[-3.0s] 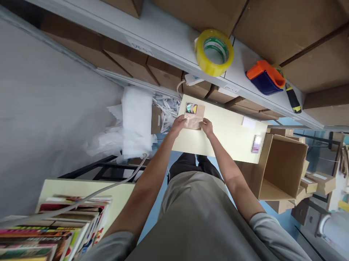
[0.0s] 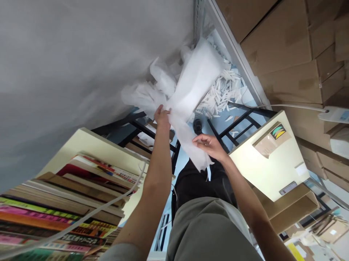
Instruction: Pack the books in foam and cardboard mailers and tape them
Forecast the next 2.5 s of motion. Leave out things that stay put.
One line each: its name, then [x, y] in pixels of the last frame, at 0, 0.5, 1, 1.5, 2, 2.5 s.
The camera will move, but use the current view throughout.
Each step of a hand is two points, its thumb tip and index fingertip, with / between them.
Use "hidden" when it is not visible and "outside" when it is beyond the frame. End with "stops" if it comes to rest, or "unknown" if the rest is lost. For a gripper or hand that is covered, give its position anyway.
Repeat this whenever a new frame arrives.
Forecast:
long white foam sheet: [183, 134] [194, 116] [213, 117] [294, 190] [276, 177] [287, 184]
left hand: [171, 108]/[163, 102] [184, 133]/[177, 125] unknown
right hand: [193, 142]/[192, 142] [227, 96]/[214, 95] [197, 147]/[205, 123] [277, 173]/[272, 167] [273, 178]/[269, 175] [280, 184]/[279, 177]

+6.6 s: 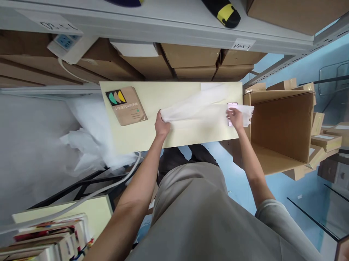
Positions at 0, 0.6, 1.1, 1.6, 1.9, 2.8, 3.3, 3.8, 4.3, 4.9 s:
long white foam sheet: [201, 109] [196, 107] [178, 113] [155, 121] [151, 121] [163, 128] [163, 129] [175, 126] [182, 123] [180, 119]
right hand: [226, 109]/[228, 109] [200, 102]/[203, 108] unknown

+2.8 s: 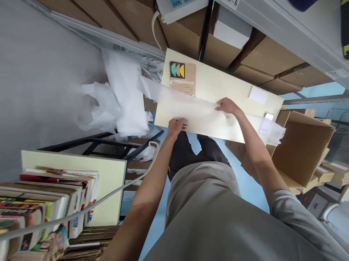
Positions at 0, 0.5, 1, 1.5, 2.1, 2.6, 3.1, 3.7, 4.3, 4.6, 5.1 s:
tan book with colorful cover logo: [182, 80] [182, 80] [182, 80] [182, 80] [182, 80] [182, 80] [182, 80] [182, 80] [182, 80] [182, 80] [179, 72]
long white foam sheet: [199, 114] [199, 115] [212, 116] [218, 116] [214, 112] [213, 112] [228, 119] [236, 119] [229, 120] stops
left hand: [185, 119]/[184, 121] [191, 122]/[191, 125] [198, 120]/[199, 125] [221, 123]/[221, 118] [217, 124]/[219, 118] [217, 124]/[219, 118] [218, 124]/[221, 121] [219, 124]/[221, 121] [194, 119]/[185, 109] [174, 97]/[168, 90] [169, 75]/[167, 77]
right hand: [214, 109]/[217, 106] [222, 107]/[228, 109] [246, 111]/[249, 118] [263, 115]/[260, 116] [269, 132]/[270, 132] [254, 136]/[261, 137] [292, 143]/[287, 143] [247, 122]/[248, 119] [205, 119]/[212, 108] [190, 105]/[188, 98] [190, 96]/[188, 97]

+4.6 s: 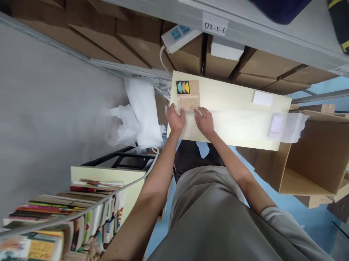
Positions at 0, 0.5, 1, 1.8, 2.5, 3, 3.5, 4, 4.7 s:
tan book with colorful cover logo: [188, 96] [184, 87] [187, 103] [210, 118] [210, 118] [209, 116] [210, 114] [209, 116] [193, 112]
long white foam sheet: [234, 126] [234, 126] [234, 126] [234, 126] [237, 120] [239, 120] stops
left hand: [182, 110]/[176, 105] [176, 93]/[174, 94] [175, 107]/[177, 111] [199, 124]/[199, 123] [181, 117]/[178, 115] [216, 122]/[215, 122] [215, 119]/[215, 124] unknown
right hand: [197, 116]/[194, 109] [196, 108]/[194, 108] [198, 106]/[197, 105] [216, 118]/[217, 118] [215, 123]/[220, 117] [218, 124]/[219, 118] [215, 124]/[214, 117] [218, 124]/[215, 116] [197, 122]/[192, 115]

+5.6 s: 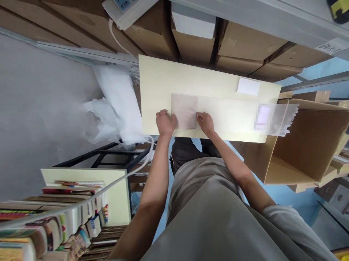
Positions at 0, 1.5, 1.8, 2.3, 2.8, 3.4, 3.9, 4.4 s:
tan book with colorful cover logo: [184, 112] [205, 114] [181, 112] [192, 109] [194, 114] [193, 114] [215, 114] [216, 118]
long white foam sheet: [221, 115] [228, 116] [208, 115] [210, 114] [209, 115] [206, 116] [219, 114] [218, 118]
left hand: [174, 115]/[170, 111] [198, 116]/[195, 113] [176, 115]/[171, 112] [199, 118]/[195, 112] [185, 115]/[180, 111] [185, 118]/[181, 114] [219, 126]/[218, 120] [208, 121]/[205, 119]
right hand: [197, 117]/[195, 113] [215, 120]/[214, 114] [191, 119]/[190, 113] [203, 114]/[199, 110] [207, 119]/[204, 114] [206, 123]/[203, 115] [223, 118]/[220, 114] [226, 122]/[224, 119]

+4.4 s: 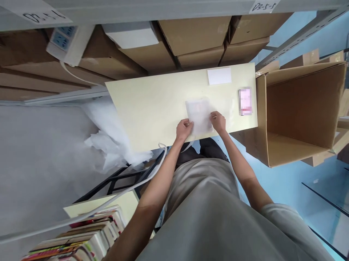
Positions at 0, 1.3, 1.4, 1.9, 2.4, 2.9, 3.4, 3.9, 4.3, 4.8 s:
tan book with colorful cover logo: [200, 116] [185, 124] [184, 124] [153, 120] [127, 105] stops
long white foam sheet: [201, 116] [185, 124] [185, 124] [153, 120] [127, 105] stops
left hand: [191, 122]/[189, 121] [176, 122]/[172, 119] [175, 122]/[172, 122] [141, 120]/[148, 118] [116, 110]/[117, 107] [68, 114]/[78, 108] [21, 228]/[51, 212] outside outside outside
right hand: [211, 117]/[209, 114] [194, 126]/[195, 126] [194, 126]/[194, 126] [164, 117]/[172, 115] [135, 99]/[144, 97] [100, 109]/[112, 102] [37, 204]/[56, 180] outside outside outside

